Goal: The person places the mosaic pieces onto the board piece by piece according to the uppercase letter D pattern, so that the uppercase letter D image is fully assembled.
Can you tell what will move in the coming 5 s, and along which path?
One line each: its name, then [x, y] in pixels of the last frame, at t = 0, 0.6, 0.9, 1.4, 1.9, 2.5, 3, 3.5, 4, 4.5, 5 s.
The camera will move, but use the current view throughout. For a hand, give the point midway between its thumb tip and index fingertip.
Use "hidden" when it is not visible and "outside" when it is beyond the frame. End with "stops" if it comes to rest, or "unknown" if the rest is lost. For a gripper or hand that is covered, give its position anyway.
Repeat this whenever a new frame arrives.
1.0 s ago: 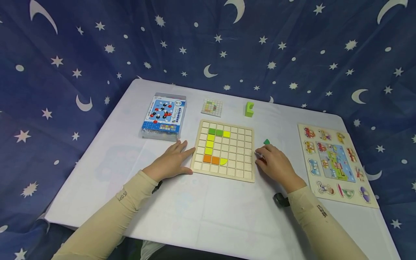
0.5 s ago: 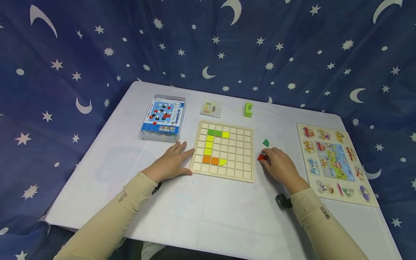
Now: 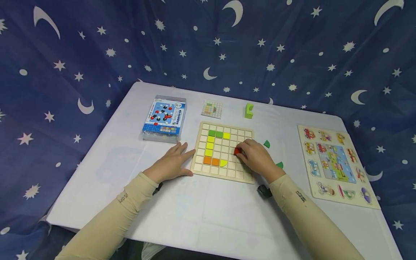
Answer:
green quarter-circle mosaic tile: [280, 165] [280, 165] [280, 165] [281, 163] [280, 165] [280, 166] [246, 161] [232, 156] stops
right hand: [237, 152] [232, 151] [242, 151] [275, 163] [276, 166] [276, 168] [243, 163] [230, 158] [231, 158] [232, 157] [245, 149]

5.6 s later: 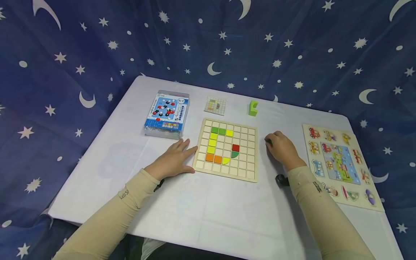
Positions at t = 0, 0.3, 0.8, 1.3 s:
green quarter-circle mosaic tile: [269, 142] [263, 139] [238, 137] hidden
right hand: [266, 142] [259, 139] [236, 138] unknown

